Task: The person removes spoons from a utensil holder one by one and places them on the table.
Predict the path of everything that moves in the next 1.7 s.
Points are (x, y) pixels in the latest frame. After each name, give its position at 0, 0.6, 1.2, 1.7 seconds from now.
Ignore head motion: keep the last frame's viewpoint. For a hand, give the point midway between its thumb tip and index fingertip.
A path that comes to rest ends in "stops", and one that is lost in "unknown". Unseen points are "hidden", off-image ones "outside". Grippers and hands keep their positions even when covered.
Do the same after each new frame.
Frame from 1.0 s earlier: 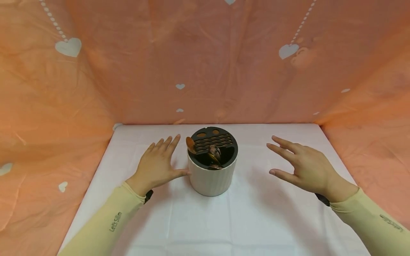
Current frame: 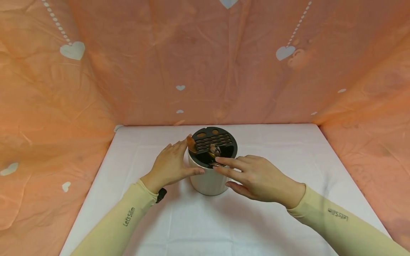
black-handled spoon: (216, 165) (217, 162) (222, 142) (263, 111)
right hand: (219, 178) (219, 165) (230, 135) (290, 89)

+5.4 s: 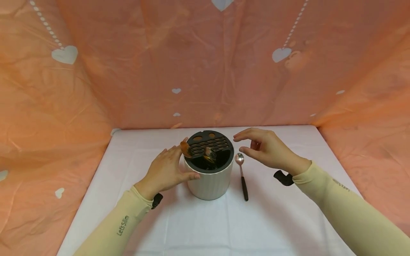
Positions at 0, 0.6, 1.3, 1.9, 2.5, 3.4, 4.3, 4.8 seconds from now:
white-handled spoon: hidden hidden (217, 154) (222, 148) (247, 124) (268, 174) (258, 173) (254, 169)
right hand: (236, 146) (221, 157) (217, 155) (227, 136) (265, 104) (257, 150) (251, 157) (248, 157)

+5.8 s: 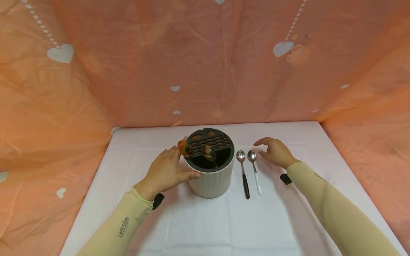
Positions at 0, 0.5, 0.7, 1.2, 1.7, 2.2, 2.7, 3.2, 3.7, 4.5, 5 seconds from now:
all-metal spoon: hidden hidden hidden hidden (214, 153) (227, 148) (233, 147) (232, 147) (231, 147) (231, 145) (261, 119)
right hand: (255, 149) (249, 137) (239, 138) (210, 150) (212, 151) (224, 146) (232, 145) unknown

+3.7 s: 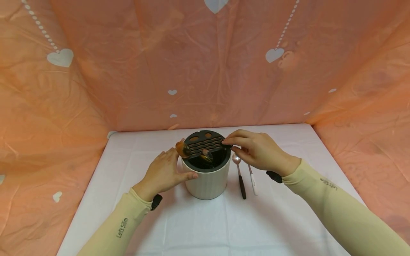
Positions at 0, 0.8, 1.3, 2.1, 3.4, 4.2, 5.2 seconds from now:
all-metal spoon: (227, 146) (227, 144) hidden (269, 163) (264, 168) (260, 168) (265, 185)
right hand: (226, 147) (232, 134) (274, 100) (269, 142) (256, 153) (255, 154) (262, 145)

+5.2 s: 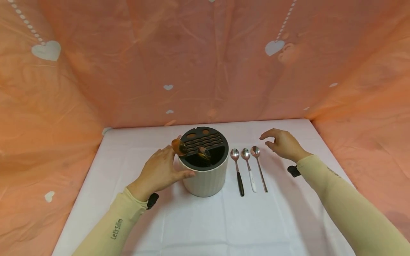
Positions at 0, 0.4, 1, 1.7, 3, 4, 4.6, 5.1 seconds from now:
spoon with patterned white handle: (203, 151) (203, 151) (203, 151) (205, 148) (227, 146) (226, 147) (223, 145) (221, 146)
right hand: (261, 141) (257, 139) (212, 153) (208, 154) (231, 151) (225, 148) (227, 149) (221, 149)

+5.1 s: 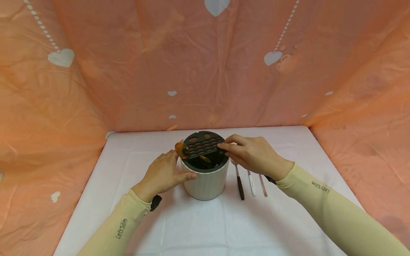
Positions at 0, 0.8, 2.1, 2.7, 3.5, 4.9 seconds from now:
spoon with patterned white handle: (222, 149) (244, 129) (276, 162) (273, 168) stops
right hand: (222, 151) (261, 108) (272, 143) (267, 149) (262, 150) (264, 152)

